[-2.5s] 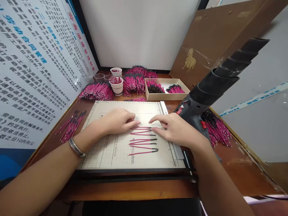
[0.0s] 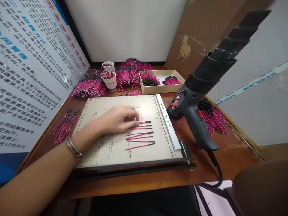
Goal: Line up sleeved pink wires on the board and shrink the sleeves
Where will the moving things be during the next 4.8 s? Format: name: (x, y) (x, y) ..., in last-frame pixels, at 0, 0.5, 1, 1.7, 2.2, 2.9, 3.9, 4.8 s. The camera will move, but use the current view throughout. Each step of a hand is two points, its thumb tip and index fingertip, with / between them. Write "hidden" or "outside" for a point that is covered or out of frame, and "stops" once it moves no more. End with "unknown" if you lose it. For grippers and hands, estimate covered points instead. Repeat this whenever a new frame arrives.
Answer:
first bunch of sleeved pink wires: (140, 137) (140, 137) (145, 137) (144, 141) (146, 141) (144, 140) (148, 122) (78, 72)
left hand: (138, 121)/(136, 124) (141, 124)/(140, 124) (151, 149)/(147, 130) (143, 143)/(146, 140) (154, 159)/(147, 141) (136, 146)/(141, 146) (135, 120)/(141, 127) (82, 77)/(79, 77)

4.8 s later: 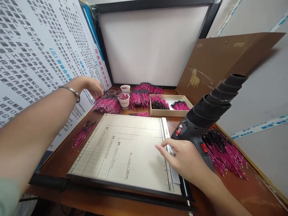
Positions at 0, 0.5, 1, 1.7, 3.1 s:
second bunch of sleeved pink wires: hidden hidden hidden (85, 128) (134, 135)
left hand: (104, 97)/(101, 98) (106, 100)/(104, 101) (101, 109)/(97, 109) (89, 132)/(78, 138) (126, 137)/(125, 142)

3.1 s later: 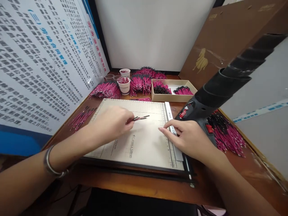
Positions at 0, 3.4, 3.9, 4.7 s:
second bunch of sleeved pink wires: (136, 119) (140, 130) (144, 130) (145, 130)
left hand: (129, 120)/(127, 125) (131, 152)/(135, 139) (140, 133)/(143, 130) (157, 148)/(152, 129)
right hand: (159, 127)/(165, 133) (160, 130)/(158, 132) stops

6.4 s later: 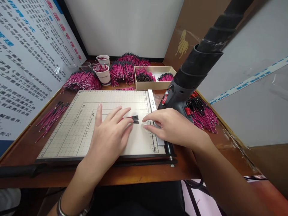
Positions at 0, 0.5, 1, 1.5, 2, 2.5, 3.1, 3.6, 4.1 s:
left hand: (129, 123)/(131, 124) (131, 130)/(130, 136) (128, 133)/(128, 140) (130, 133)/(128, 138) stops
right hand: (145, 125)/(142, 122) (147, 127)/(144, 126) (141, 135)/(140, 136) (149, 179)/(140, 135) (149, 174)/(140, 137) (148, 176)/(140, 137) (148, 174)/(140, 136) (148, 179)/(139, 137) (147, 179)/(139, 136)

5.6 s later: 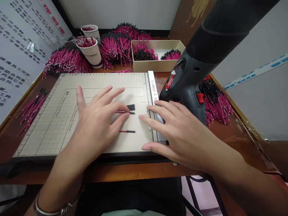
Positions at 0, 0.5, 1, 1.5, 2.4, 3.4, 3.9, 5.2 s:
pink wire with black sleeve: (122, 112) (120, 123) stops
left hand: (126, 110)/(127, 116) (126, 120)/(125, 126) (127, 120)/(124, 126) (129, 120)/(125, 126) (128, 120)/(126, 126) (128, 120)/(126, 127) (128, 120)/(125, 126) (126, 117)/(125, 122)
right hand: (141, 144)/(140, 119) (140, 156)/(138, 122) (142, 162)/(137, 123) (142, 165)/(136, 124) (144, 167)/(137, 125) (144, 167)/(136, 123) (142, 164)/(138, 123) (140, 150)/(136, 118)

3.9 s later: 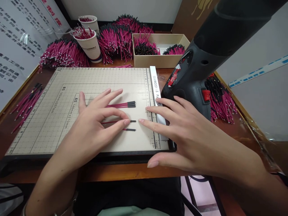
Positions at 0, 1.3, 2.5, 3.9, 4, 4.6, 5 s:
left hand: (128, 118)/(125, 124) (126, 114)/(125, 119) (127, 115)/(125, 119) outside outside (126, 106)/(124, 110) (126, 110)/(124, 115)
right hand: (143, 165)/(138, 121) (140, 150)/(136, 115) (140, 154)/(137, 116) (136, 131)/(141, 112) (134, 128)/(146, 113) (145, 154)/(139, 118) (145, 154)/(139, 118)

